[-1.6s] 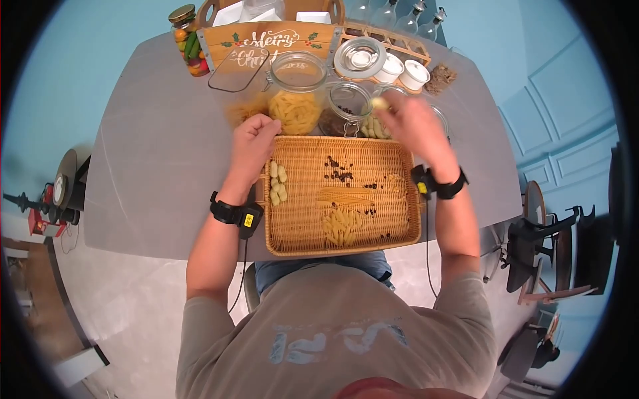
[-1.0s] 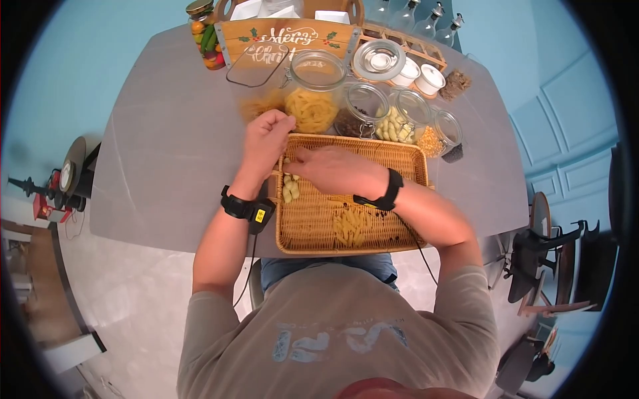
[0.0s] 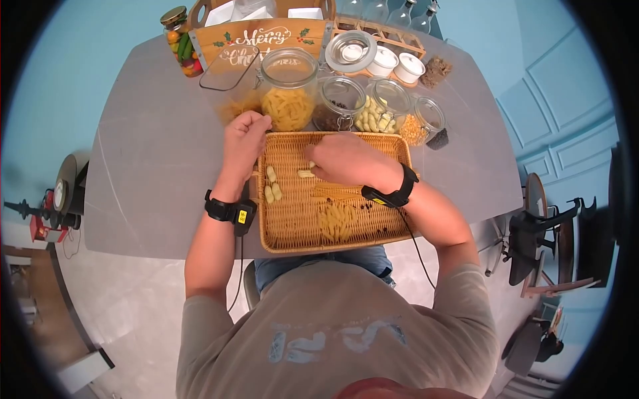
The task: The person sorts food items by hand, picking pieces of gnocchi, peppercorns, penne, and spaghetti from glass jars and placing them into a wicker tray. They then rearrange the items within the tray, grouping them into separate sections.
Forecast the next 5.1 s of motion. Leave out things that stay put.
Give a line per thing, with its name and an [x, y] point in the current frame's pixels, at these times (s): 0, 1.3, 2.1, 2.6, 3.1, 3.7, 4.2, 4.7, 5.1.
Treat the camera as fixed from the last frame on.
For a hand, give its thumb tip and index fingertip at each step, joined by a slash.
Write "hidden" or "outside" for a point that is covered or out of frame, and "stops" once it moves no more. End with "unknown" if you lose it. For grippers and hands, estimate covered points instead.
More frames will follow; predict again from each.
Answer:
handful of pale gnocchi: [288, 177] [273, 184] [428, 66] hidden hidden hidden hidden hidden hidden
pale gnocchi piece: [269, 196] [269, 196] [269, 196] [269, 196] [272, 202] [387, 98] hidden hidden hidden
right hand: [318, 170]/[320, 162] [290, 198]/[273, 184] [420, 76]/[431, 69] [354, 116]/[356, 104] [278, 211]/[279, 194] [391, 101]/[396, 92] [360, 197]/[362, 173] [354, 196]/[356, 185] [354, 193]/[354, 188]

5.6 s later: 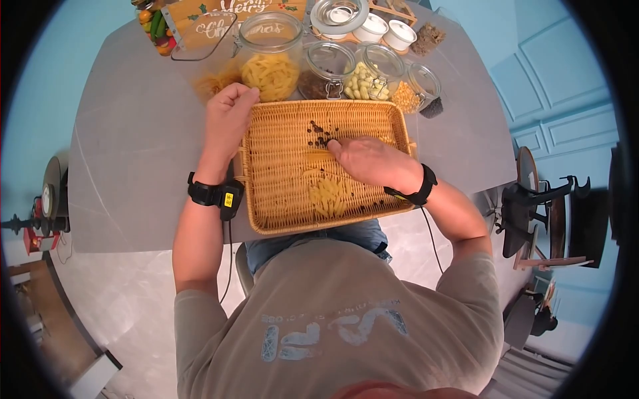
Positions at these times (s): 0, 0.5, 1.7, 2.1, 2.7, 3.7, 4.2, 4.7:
bundle of short spaghetti: [323, 158] [320, 166] hidden hidden hidden [358, 116] [335, 109] [326, 101]
left hand: [254, 89]/[255, 101] [256, 90]/[255, 102] [257, 93]/[256, 105] [257, 93]/[256, 104] [257, 94]/[257, 104] [348, 97]/[343, 89] [332, 110]/[327, 112] [318, 105]/[314, 106]
right hand: [345, 156]/[346, 151] [346, 170]/[346, 166] [386, 122]/[391, 124] [381, 133]/[376, 128] [383, 134]/[378, 134] [347, 143]/[359, 138] [344, 119]/[346, 125] [336, 113]/[334, 128]

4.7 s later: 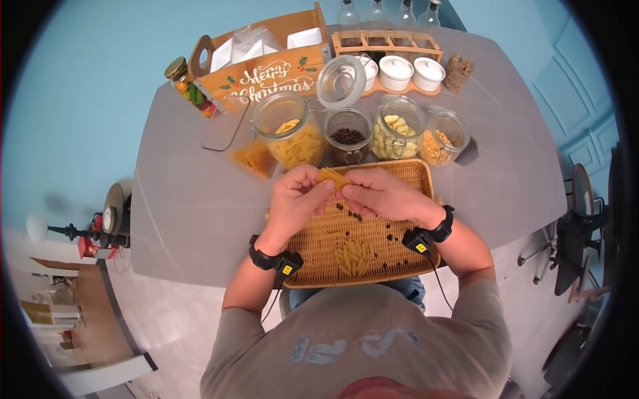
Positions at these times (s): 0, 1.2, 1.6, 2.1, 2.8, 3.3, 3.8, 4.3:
right hand: [344, 191]/[345, 203] [342, 183]/[340, 195] [341, 186]/[343, 198] [341, 188]/[344, 199] [343, 182]/[339, 191] stops

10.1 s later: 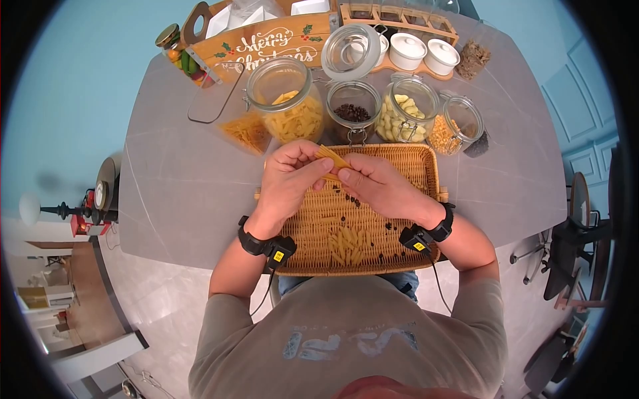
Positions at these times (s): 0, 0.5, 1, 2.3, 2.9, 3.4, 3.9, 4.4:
bundle of short spaghetti: [333, 162] [334, 163] [334, 162] [333, 162] [334, 166] [331, 172] [333, 183] [295, 140]
left hand: [325, 159]/[323, 157] [325, 160]/[324, 157] [325, 161]/[324, 157] [326, 161]/[324, 158] [322, 161]/[324, 141] [324, 155]/[325, 150] [325, 161]/[335, 149] [268, 135]/[297, 139]
right hand: [340, 174]/[336, 182] [339, 175]/[339, 186] [339, 174]/[339, 187] [339, 174]/[343, 188] [338, 172]/[348, 189] [338, 176]/[347, 193] [334, 199]/[344, 201] [302, 167]/[325, 165]

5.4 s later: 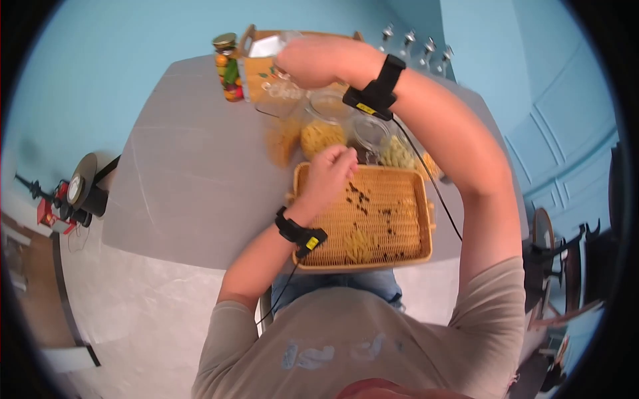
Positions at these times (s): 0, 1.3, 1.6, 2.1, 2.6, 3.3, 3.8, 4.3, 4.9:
pinch of dark peppercorns: hidden [363, 194] [357, 189] [363, 188] [377, 127] hidden hidden hidden hidden
left hand: [351, 151]/[354, 164] [323, 179]/[316, 182] [324, 181]/[316, 183] [325, 180]/[315, 182] [324, 181]/[315, 183] [325, 181]/[316, 183] [315, 168]/[310, 172] [273, 135]/[264, 132] [320, 179]/[315, 179]
right hand: [300, 73]/[299, 73] [367, 202]/[365, 189] [364, 197]/[363, 191] [370, 188]/[370, 186] [380, 130]/[378, 124] [339, 136]/[346, 120] [365, 136]/[366, 118] [374, 205]/[373, 190] [376, 195]/[374, 193]

